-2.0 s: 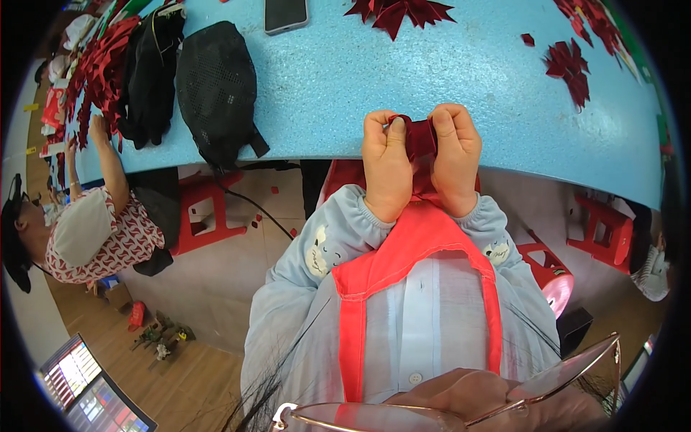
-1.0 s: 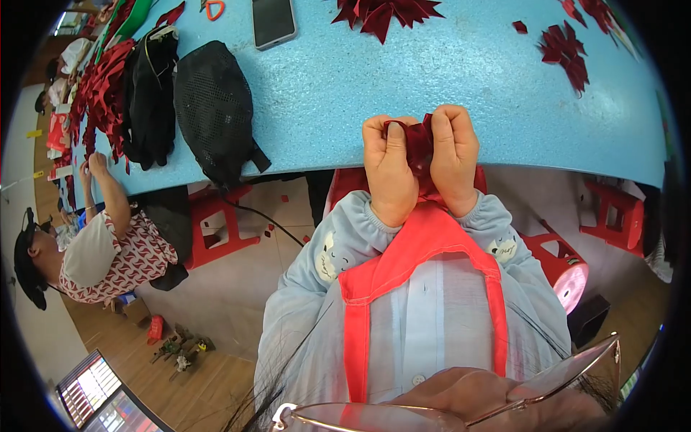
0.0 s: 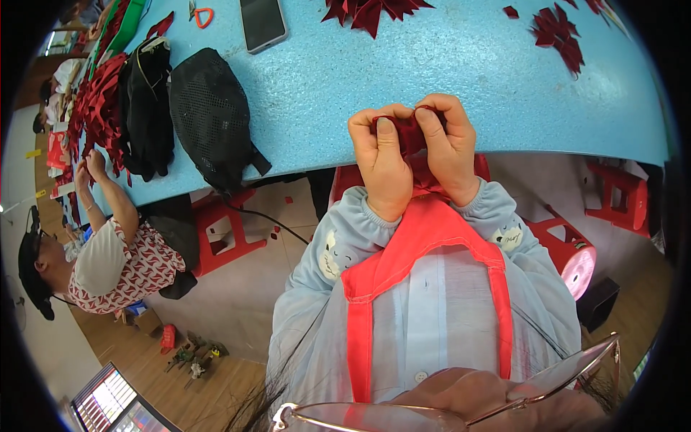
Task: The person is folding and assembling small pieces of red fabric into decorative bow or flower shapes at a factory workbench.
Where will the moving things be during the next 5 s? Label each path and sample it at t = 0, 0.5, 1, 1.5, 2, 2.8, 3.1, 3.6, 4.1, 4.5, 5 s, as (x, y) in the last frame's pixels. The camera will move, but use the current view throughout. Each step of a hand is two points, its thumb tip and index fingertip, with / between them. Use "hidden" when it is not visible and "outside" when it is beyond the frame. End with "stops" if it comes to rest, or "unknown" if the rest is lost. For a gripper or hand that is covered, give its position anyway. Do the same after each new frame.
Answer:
dark red velvet ribbon bow: (410, 134) (424, 128) (424, 120) (427, 118) (410, 120) (417, 127) (420, 126) (423, 124) (426, 128) (431, 120) (436, 101)
left hand: (383, 118)/(385, 113) (399, 114)/(399, 112) (391, 110)/(393, 111) (401, 107)/(404, 104) (383, 111)/(383, 108) (393, 116)/(391, 112) (401, 115)/(397, 110) (399, 112)/(394, 112) (404, 114)/(399, 114) (412, 114)/(410, 111) (415, 116)/(416, 121)
right hand: (425, 112)/(424, 107) (440, 100)/(440, 94) (452, 94)/(446, 91) (442, 99)/(434, 90) (430, 114)/(420, 96) (437, 115)/(427, 102) (435, 112)/(424, 96) (438, 112)/(429, 98) (441, 113)/(430, 100) (439, 105)/(429, 95) (455, 87)/(445, 78)

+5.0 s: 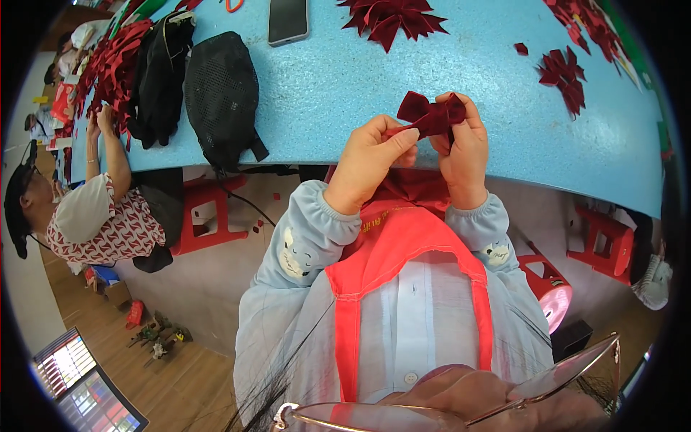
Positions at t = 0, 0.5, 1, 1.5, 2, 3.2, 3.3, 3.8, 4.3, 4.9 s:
dark red velvet ribbon bow: (433, 118) (434, 123) (418, 125) (422, 127) (433, 134) (431, 130) (430, 130) (427, 131) (444, 144) (428, 174)
left hand: (411, 128)/(411, 134) (426, 152)/(429, 154) (400, 113)/(408, 115) (400, 115)/(405, 116) (417, 130)/(419, 124) (408, 123)/(412, 124) (407, 123)/(413, 125) (403, 117)/(408, 120) (413, 128)/(416, 132) (405, 148)/(408, 145)
right hand: (453, 109)/(444, 98) (458, 103)/(448, 99) (437, 112)/(431, 107) (444, 116)/(440, 112) (447, 117)/(444, 112) (452, 121)/(451, 109) (452, 120)/(451, 109) (451, 123)/(449, 112) (473, 135)/(476, 129) (430, 184)/(437, 182)

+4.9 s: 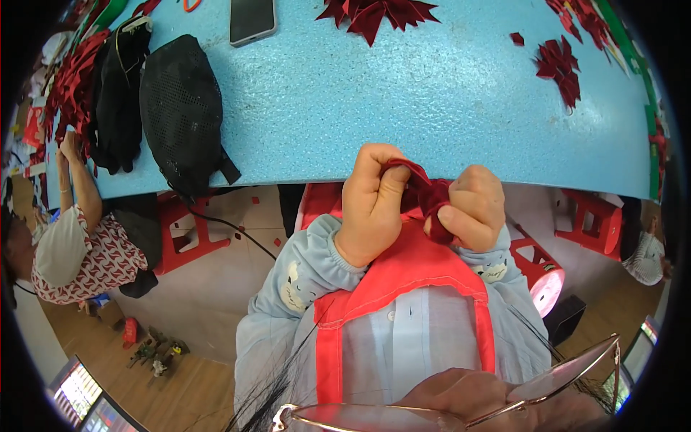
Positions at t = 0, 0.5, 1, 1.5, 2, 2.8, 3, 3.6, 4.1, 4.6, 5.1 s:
dark red velvet ribbon bow: (429, 194) (452, 211) (431, 143) (417, 145) (404, 137) (454, 167) (472, 165) (464, 171) (469, 176) (430, 135) (406, 133)
left hand: (400, 163)/(404, 159) (432, 214)/(432, 216) (401, 133)/(407, 134) (390, 127)/(402, 131) (376, 118)/(385, 126) (428, 181)/(420, 172) (462, 219)/(459, 209) (451, 184)/(453, 137) (449, 197)/(452, 169) (395, 153)/(401, 123) (396, 132)/(401, 125)
right hand: (431, 204)/(442, 208) (455, 215)/(462, 207) (460, 112)/(443, 111) (440, 119)/(429, 114) (428, 120)/(413, 108) (473, 128)/(449, 134) (471, 132)/(444, 155) (470, 138)/(445, 151) (466, 146)/(439, 146) (456, 117)/(443, 120) (429, 119)/(423, 111)

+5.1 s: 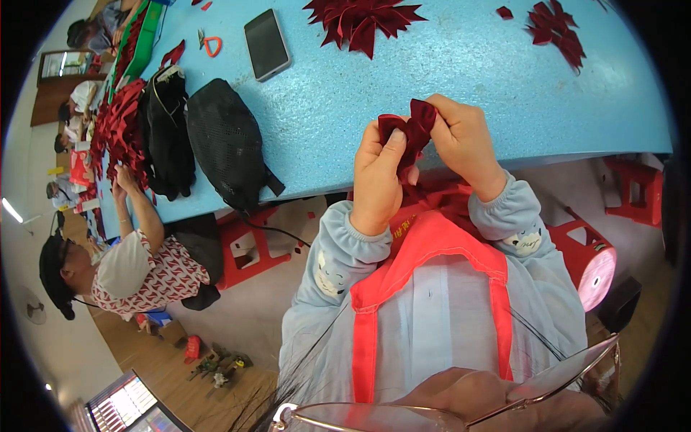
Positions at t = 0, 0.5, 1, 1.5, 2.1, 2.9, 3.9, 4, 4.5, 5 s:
right hand: (431, 112)/(425, 107) (431, 108)/(419, 101) (427, 116)/(426, 108) (437, 112)/(437, 107) (440, 107)/(438, 102) (426, 106)/(423, 108) (443, 96)/(431, 93) (439, 100)/(429, 94) (435, 121)/(423, 108) (435, 120)/(428, 108)

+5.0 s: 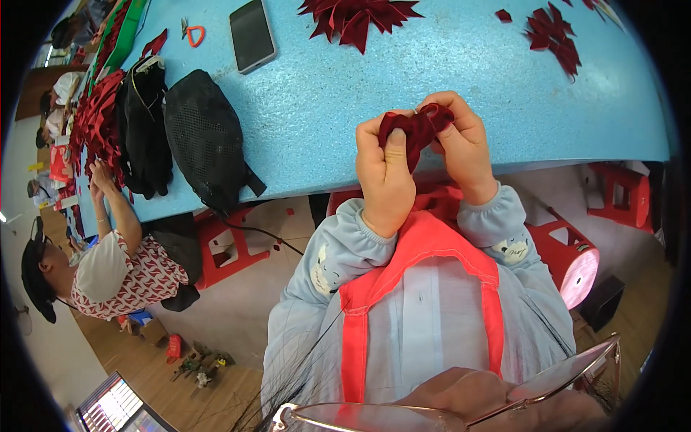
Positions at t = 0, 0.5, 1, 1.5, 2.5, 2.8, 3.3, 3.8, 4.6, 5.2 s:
dark red velvet ribbon bow: (418, 129) (433, 157) (414, 141) (404, 130) (422, 134) (430, 145) (413, 142) (416, 149) (395, 128) (390, 129)
left hand: (400, 130)/(399, 121) (415, 161)/(408, 154) (392, 144)/(385, 136) (377, 120)/(380, 119) (402, 154)/(403, 146) (428, 161)/(416, 147) (425, 156)/(405, 130) (431, 165)/(416, 137) (408, 137)/(395, 124) (388, 131)/(380, 126)
right hand: (430, 123)/(423, 111) (440, 128)/(429, 122) (425, 124)/(422, 123) (419, 117)/(415, 114) (431, 116)/(417, 115) (437, 120)/(424, 110) (432, 129)/(426, 120) (436, 121)/(436, 118) (425, 121)/(419, 118) (428, 131)/(422, 130)

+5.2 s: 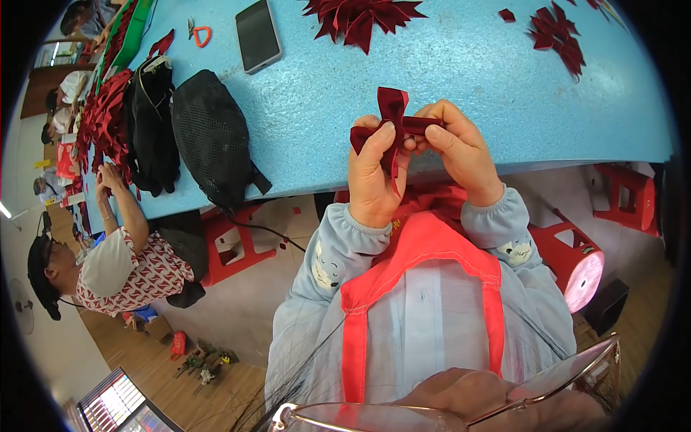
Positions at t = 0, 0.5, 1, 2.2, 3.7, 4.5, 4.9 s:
dark red velvet ribbon bow: (393, 126) (402, 130) (407, 129) (408, 117) (419, 124) (427, 125) (436, 125)
left hand: (390, 129)/(383, 124) (414, 139)/(393, 107) (413, 139)/(395, 113) (412, 138)/(409, 118) (406, 133)/(411, 121) (401, 126)/(411, 119) (410, 130)/(420, 119)
right hand: (430, 129)/(425, 128) (431, 124)/(421, 113) (442, 118)/(425, 106) (428, 118)/(420, 112) (439, 122)/(434, 109) (452, 112)/(445, 105) (459, 104)/(447, 104)

